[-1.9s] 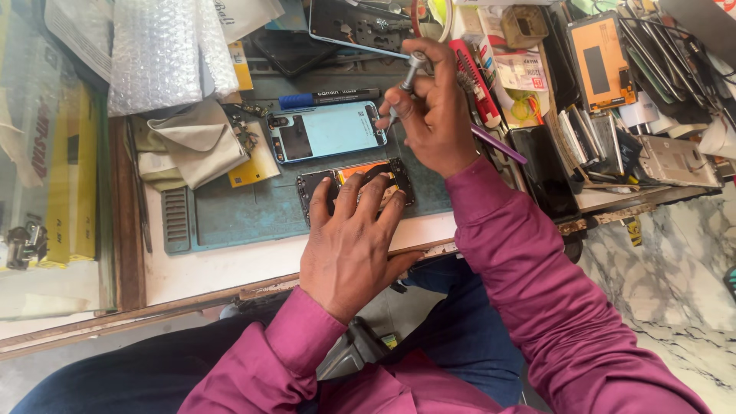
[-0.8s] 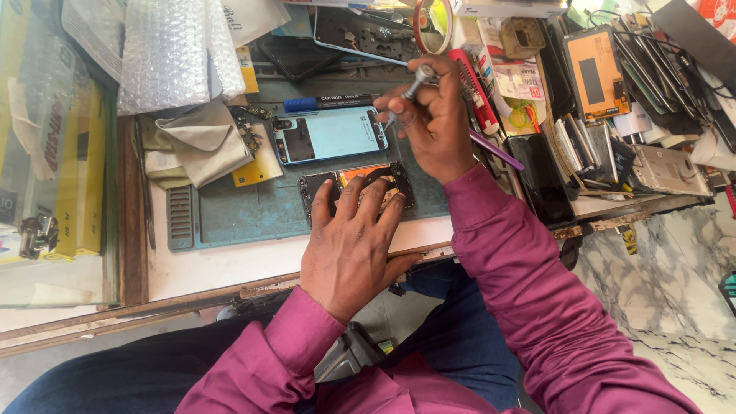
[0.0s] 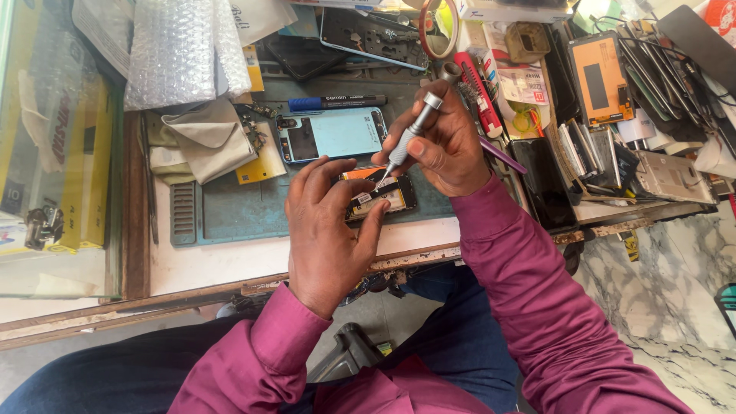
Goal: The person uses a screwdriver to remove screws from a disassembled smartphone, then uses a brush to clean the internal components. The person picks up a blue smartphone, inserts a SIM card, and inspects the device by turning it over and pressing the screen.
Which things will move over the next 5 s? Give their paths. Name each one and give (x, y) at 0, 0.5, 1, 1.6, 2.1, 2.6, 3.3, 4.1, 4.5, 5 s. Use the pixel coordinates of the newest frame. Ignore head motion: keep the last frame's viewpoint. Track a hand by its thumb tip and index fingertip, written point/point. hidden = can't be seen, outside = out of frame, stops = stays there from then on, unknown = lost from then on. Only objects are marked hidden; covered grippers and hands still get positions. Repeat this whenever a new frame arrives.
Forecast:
silver precision screwdriver: (408, 138) (387, 130) (344, 118) (322, 99) (380, 183) (367, 190) (367, 168) (412, 197) (422, 205) (423, 200)
left hand: (384, 205)/(371, 186) (356, 189)/(353, 183) (303, 174)/(301, 167) (290, 186)/(274, 149) (382, 278)/(376, 232) (373, 278)/(367, 235) (360, 265)/(355, 225) (409, 279)/(404, 243) (418, 284)/(415, 248) (423, 284)/(420, 246)
right hand: (410, 137)/(415, 101) (384, 127)/(388, 88) (343, 123)/(352, 86) (348, 115)/(355, 74) (373, 184)/(378, 155) (355, 191)/(362, 163) (353, 185)/(364, 162) (403, 202)/(409, 175) (407, 210)/(415, 183) (411, 208)/(419, 182)

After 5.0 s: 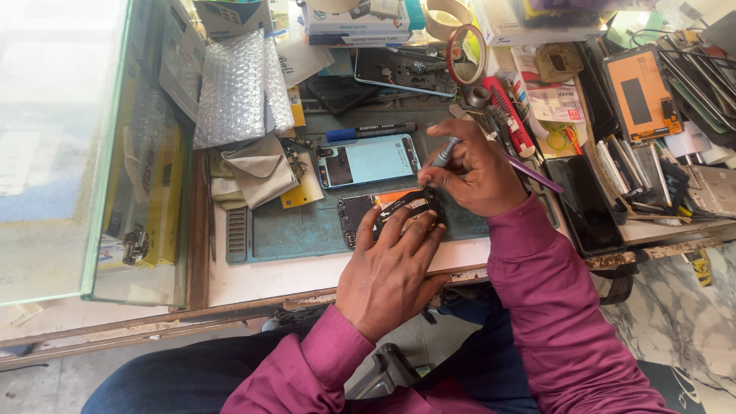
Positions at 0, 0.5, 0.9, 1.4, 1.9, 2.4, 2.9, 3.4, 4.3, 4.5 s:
silver precision screwdriver: (443, 159) (451, 188) (453, 165) (445, 161) (459, 169) (450, 190) (451, 195) (449, 192) (447, 191) (457, 180)
left hand: (446, 279)/(439, 223) (452, 299)/(445, 250) (451, 290)/(443, 242) (454, 284)/(445, 234) (417, 232)/(408, 209) (421, 236)/(419, 226) (423, 241)/(423, 235) (416, 234)/(418, 226) (418, 232)/(420, 224) (419, 232)/(417, 213)
right hand: (427, 173)/(435, 130) (438, 202)/(449, 160) (442, 176)/(461, 141) (437, 170)/(452, 142) (454, 178)/(468, 135) (448, 200)/(453, 156) (450, 206)/(454, 164) (451, 202)/(452, 156) (448, 205)/(449, 155) (454, 198)/(463, 141)

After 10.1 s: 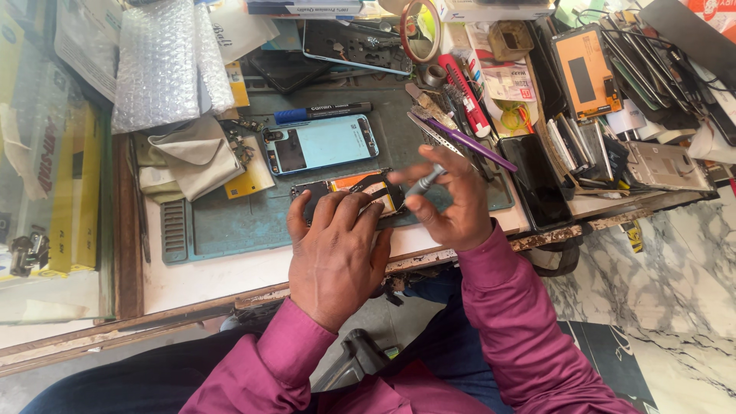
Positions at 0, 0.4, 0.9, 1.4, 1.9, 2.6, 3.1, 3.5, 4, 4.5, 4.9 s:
silver precision screwdriver: (421, 185) (422, 185) (422, 187) (421, 188) (421, 187) (412, 207) (402, 206) stops
left hand: (386, 232)/(377, 205) (388, 232)/(379, 204) (389, 232)/(381, 205) (388, 233)/(379, 204) (387, 232)/(380, 206) (397, 233)/(384, 223) (386, 227)/(373, 231) stops
right hand: (405, 203)/(423, 149) (405, 199)/(427, 154) (401, 203)/(427, 151) (406, 203)/(421, 158) (404, 204)/(427, 147) (422, 212)/(423, 171) (450, 187)/(431, 159) (440, 186)/(427, 172) (449, 190)/(438, 154) (441, 193)/(446, 148) (445, 178)/(436, 156)

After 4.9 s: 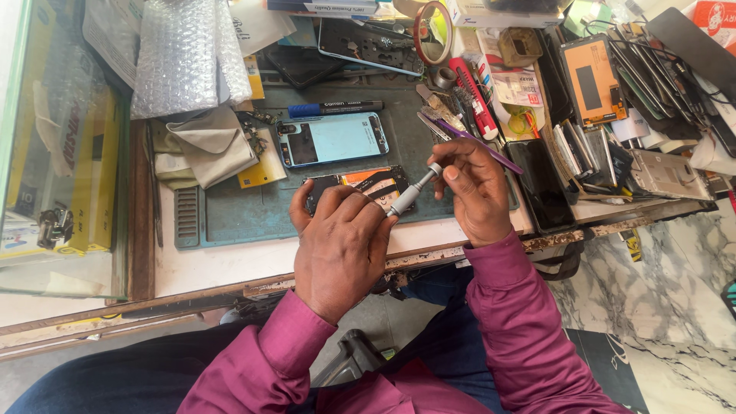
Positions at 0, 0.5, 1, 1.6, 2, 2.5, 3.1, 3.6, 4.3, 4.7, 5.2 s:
silver precision screwdriver: (406, 198) (408, 199) (407, 197) (441, 177) (435, 177) (433, 182) (434, 188) (437, 194) (455, 200) stops
left hand: (391, 218)/(380, 220) (391, 218)/(380, 220) (391, 218)/(380, 220) (400, 223)/(387, 214) (399, 230)/(385, 220) (398, 230)/(386, 220) (471, 316)/(480, 276) outside outside outside outside
right hand: (450, 170)/(441, 148) (501, 149)/(445, 145) (442, 168)/(430, 167) (440, 186)/(466, 130) (425, 187)/(454, 135) (416, 196)/(445, 149) (437, 196)/(450, 151) (432, 201)/(449, 161) (429, 211)/(453, 175) (427, 213)/(450, 177) (435, 208)/(459, 165)

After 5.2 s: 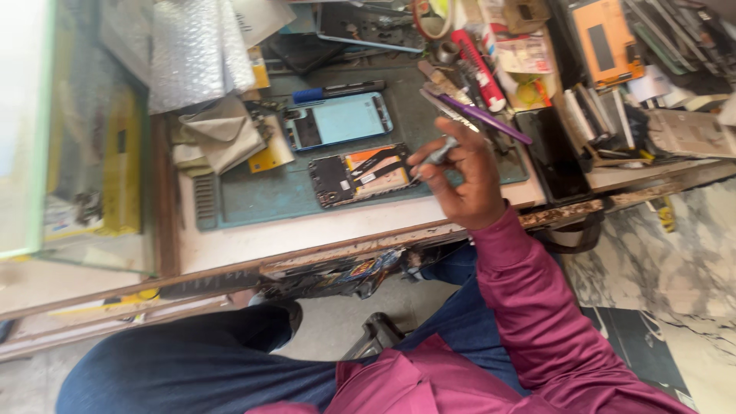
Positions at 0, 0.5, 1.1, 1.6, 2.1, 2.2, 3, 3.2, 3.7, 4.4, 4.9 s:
silver precision screwdriver: (435, 158) (445, 143) (403, 104) (422, 96) stops
disassembled smartphone with orange battery: (362, 176) (362, 176) (360, 177) (360, 176) (356, 177) (362, 174) (377, 181) (377, 190) (377, 197) stops
purple toothbrush: (484, 117) (484, 117) (484, 117) (468, 110) (426, 175) (419, 180) (449, 159) (450, 183) (458, 156) (450, 211) (374, 222)
left hand: outside outside (325, 208)/(306, 176) (320, 206)/(296, 148) (329, 209)/(306, 152) (331, 207)/(313, 160) (337, 210)/(321, 175) (329, 194)/(321, 170) (334, 210)/(330, 187) (324, 208)/(329, 187) (325, 210)/(332, 187)
right hand: (423, 168)/(443, 121) (429, 154)/(465, 103) (418, 113)/(422, 69) (474, 111)/(478, 92) (446, 176)/(440, 172) (433, 189)/(422, 187) (456, 175)/(446, 170) (461, 189)/(452, 183) (463, 175)/(457, 162) (441, 219)/(430, 192) (407, 238)/(386, 205)

